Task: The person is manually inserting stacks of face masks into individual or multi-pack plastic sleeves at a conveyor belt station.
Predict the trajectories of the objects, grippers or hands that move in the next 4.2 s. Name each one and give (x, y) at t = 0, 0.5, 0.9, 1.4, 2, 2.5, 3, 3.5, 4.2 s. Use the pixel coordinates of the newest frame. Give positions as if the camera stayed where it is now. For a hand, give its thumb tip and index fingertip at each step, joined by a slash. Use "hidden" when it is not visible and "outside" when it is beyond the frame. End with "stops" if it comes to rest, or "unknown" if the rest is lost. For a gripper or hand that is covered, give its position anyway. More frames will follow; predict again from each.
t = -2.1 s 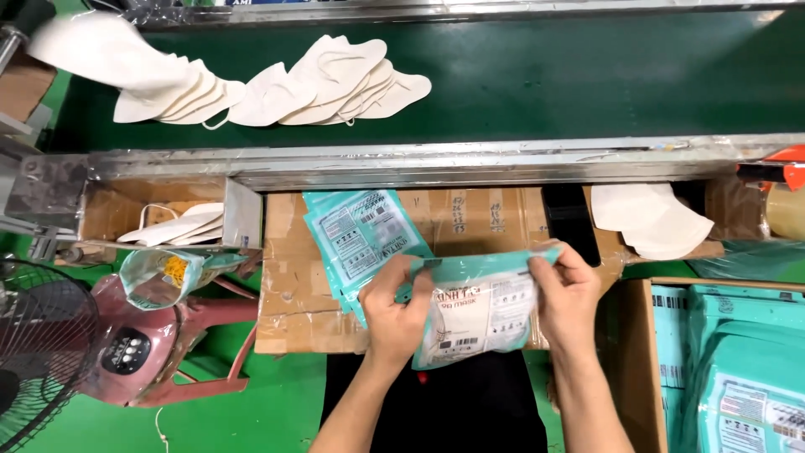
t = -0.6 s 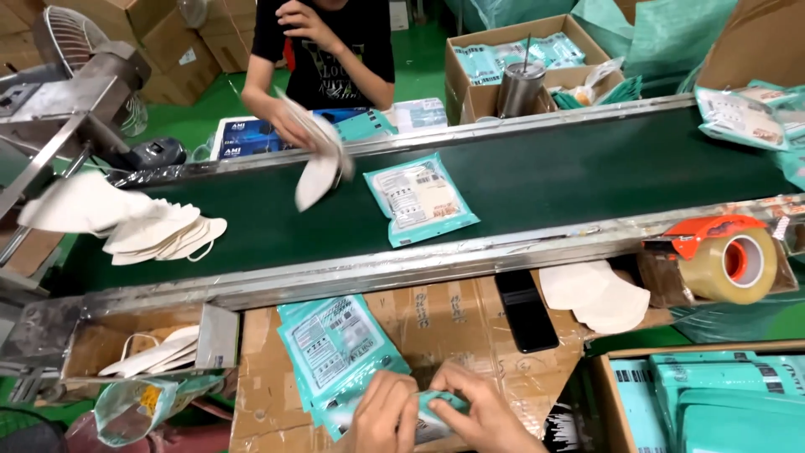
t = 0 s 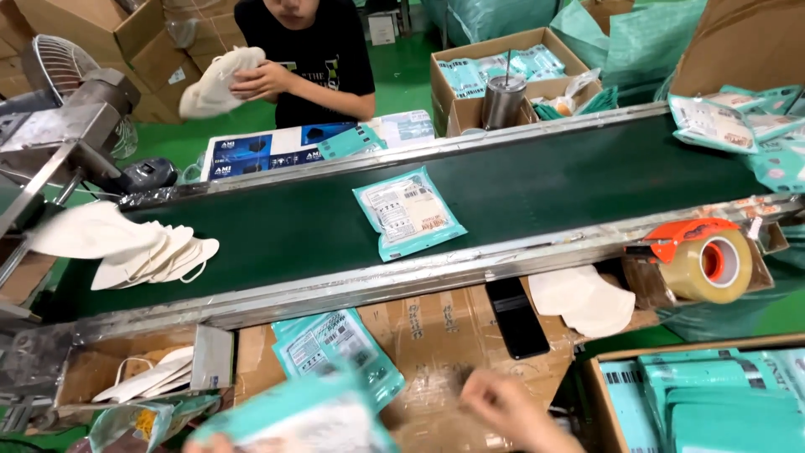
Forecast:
stack of empty teal pouches: (337, 352) (337, 352) (325, 380) (315, 372) (333, 376) stops
stack of white face masks: (157, 258) (157, 258) (157, 258) (157, 258) (254, 235) (477, 398) (464, 412) (463, 384) (370, 418)
left hand: (337, 401)/(343, 393) (315, 437)/(294, 404) (313, 435)/(284, 416) (298, 382)/(261, 366) (309, 236)/(304, 220) (455, 429)/(422, 349) (486, 437)/(446, 362) (390, 412)/(391, 394) (357, 397)/(358, 380)
right hand: (457, 413)/(460, 404) (630, 281)/(619, 286) (392, 387)/(391, 367) (358, 362)/(367, 331) (401, 363)/(394, 342) (487, 393)/(490, 355) (475, 425)/(497, 354) (502, 374)/(496, 357) (400, 393)/(401, 382)

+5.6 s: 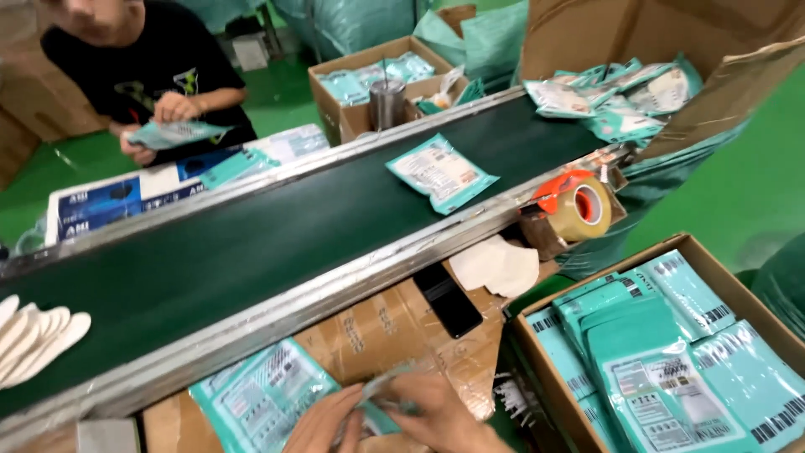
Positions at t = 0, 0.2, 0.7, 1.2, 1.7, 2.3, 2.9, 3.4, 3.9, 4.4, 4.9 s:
teal plastic mask pouch: (384, 400) (367, 400) (378, 418) (386, 418) hidden hidden hidden hidden hidden hidden hidden
stack of white face masks: (38, 342) (38, 342) (38, 342) (38, 342) (229, 244) (406, 371) (405, 376) (338, 423) (363, 414) (370, 406) (341, 366)
teal plastic mask pouch: hidden hidden hidden hidden (260, 402) (260, 402) (260, 402) (259, 405) (263, 403) (311, 373) (331, 375)
right hand: (390, 407)/(392, 389) (408, 369)/(408, 352) (400, 388)/(403, 387) (422, 395)/(417, 387) (434, 315)/(430, 295) (406, 411)/(413, 325) (420, 384)/(414, 359) (346, 397)/(338, 386) (357, 398)/(354, 387) (370, 385)/(373, 369) (369, 395)/(357, 392)

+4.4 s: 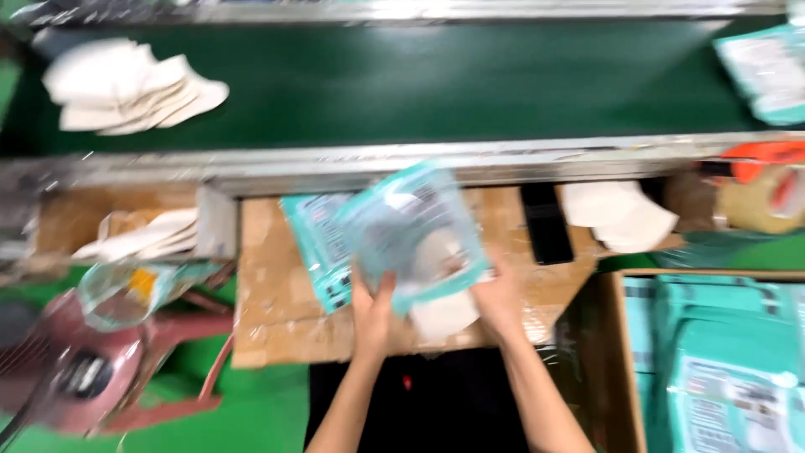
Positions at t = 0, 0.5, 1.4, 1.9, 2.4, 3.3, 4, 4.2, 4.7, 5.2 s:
stack of empty teal pouches: (321, 249) (321, 249) (321, 249) (321, 249) (321, 249) (332, 246) (336, 250) (338, 251) (349, 256) (349, 256)
stack of white face masks: (440, 287) (437, 242) hidden hidden hidden hidden hidden hidden hidden hidden
teal plastic mask pouch: (410, 237) (422, 245) (430, 310) (451, 324) (617, 187) hidden hidden hidden hidden hidden
left hand: (402, 282)/(381, 260) (425, 288)/(407, 265) (347, 277)/(348, 269) (398, 307)/(397, 301) (369, 247)/(353, 217) (302, 255)/(281, 241) (308, 255)/(293, 236) (312, 265)/(283, 246) (131, 256)/(119, 245) (152, 225)/(141, 224)
right hand: (454, 271)/(461, 257) (446, 278)/(435, 271) (485, 282)/(483, 275) (469, 297)/(472, 297) (631, 219)/(611, 210) (371, 231)/(379, 204) (370, 243)/(377, 211) (372, 246)/(382, 217) (406, 239)/(399, 220) (412, 248)/(402, 228)

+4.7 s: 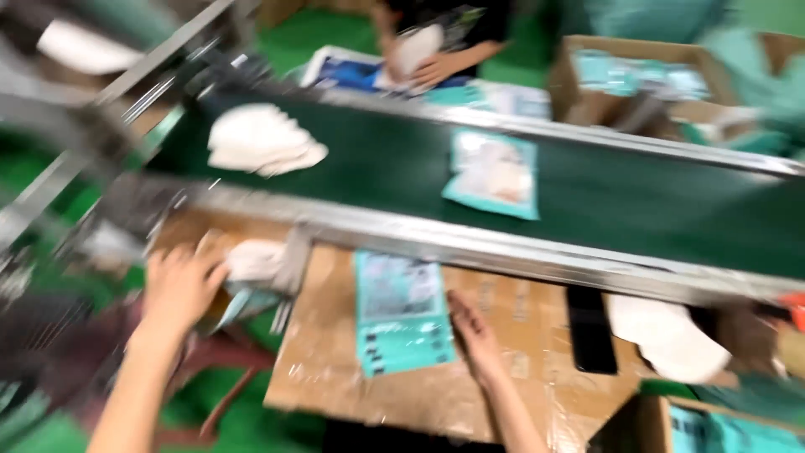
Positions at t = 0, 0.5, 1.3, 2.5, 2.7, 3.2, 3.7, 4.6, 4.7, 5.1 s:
stack of white face masks: (264, 141) (264, 141) (264, 141) (403, 158) (498, 273) (521, 362) (529, 369) (536, 352) (535, 341) (438, 366)
left hand: (228, 270)/(222, 258) (254, 248)/(244, 245) (254, 237)/(250, 233) (430, 181)/(438, 161) (501, 293)/(523, 277) (518, 397)/(503, 312) (531, 387)/(521, 329) (415, 330)/(416, 320) (406, 323)/(410, 316) (420, 342)/(418, 326)
right hand: (459, 313)/(455, 293) (463, 323)/(457, 302) (474, 319)/(463, 300) (506, 327)/(504, 306) (549, 342)/(585, 303) (526, 380)/(558, 325) (519, 392)/(576, 333) (556, 359)/(558, 353) (550, 343)/(552, 339) (451, 336)/(454, 324)

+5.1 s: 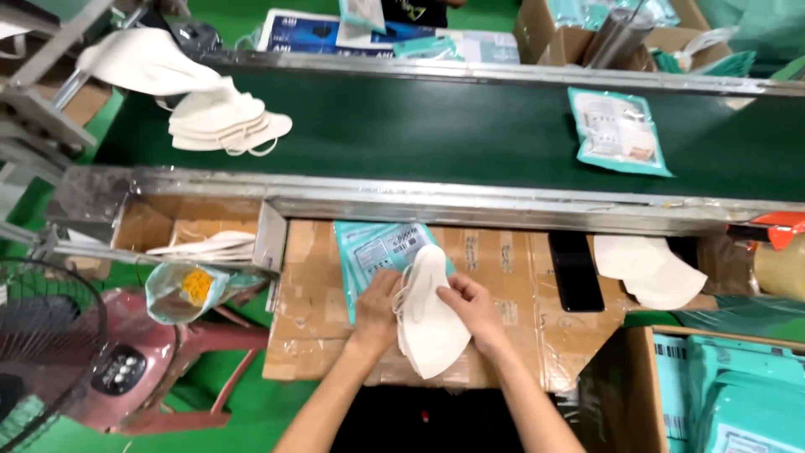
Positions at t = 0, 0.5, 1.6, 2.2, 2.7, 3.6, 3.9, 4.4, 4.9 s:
stack of white face masks: (430, 315) (468, 298) hidden hidden hidden hidden hidden hidden hidden
teal plastic mask pouch: (396, 258) (468, 225) (443, 310) (493, 355) (488, 343) hidden hidden hidden hidden
stack of white face masks: (226, 122) (226, 122) (226, 122) (226, 122) (226, 122) (530, 233) (581, 308) (555, 320) (557, 316)
left hand: (411, 295)/(407, 279) (440, 296)/(429, 281) (466, 316)/(459, 277) (450, 320)/(449, 314) (472, 331)/(470, 322) (530, 263)/(550, 249) (531, 325)/(521, 230) (540, 346)/(530, 276) (455, 326)/(470, 309)
right hand: (441, 286)/(444, 273) (482, 277)/(488, 265) (485, 326)/(498, 313) (540, 302)/(538, 298) (505, 323)/(505, 318) (573, 287)/(603, 247) (569, 325)/(591, 282) (532, 340)/(594, 280) (568, 332)/(571, 317)

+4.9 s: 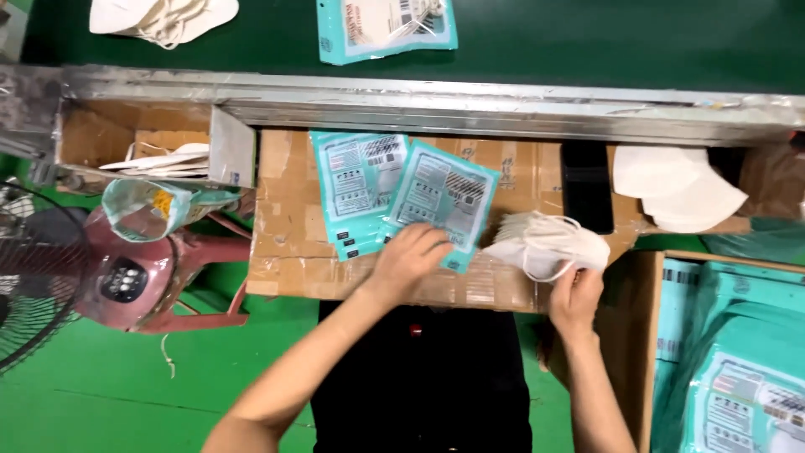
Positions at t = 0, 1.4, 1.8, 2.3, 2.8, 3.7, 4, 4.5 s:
stack of white face masks: (548, 245) (473, 231) (480, 178) hidden hidden hidden hidden hidden
teal plastic mask pouch: (441, 204) (432, 169) (480, 174) (471, 262) (432, 304) hidden hidden hidden
left hand: (438, 261)/(453, 243) (452, 225)/(447, 209) (496, 264)/(495, 252) (462, 258)/(463, 243) (432, 249)/(431, 243) (270, 221)/(261, 205) (100, 191)/(83, 175) (96, 162)/(101, 153)
right hand: (564, 261)/(569, 244) (496, 232)/(508, 219) (506, 223)/(504, 220) (502, 262)/(512, 241) (545, 234)/(546, 227) (547, 231)/(548, 226) (507, 214)/(501, 210) (463, 228)/(455, 224)

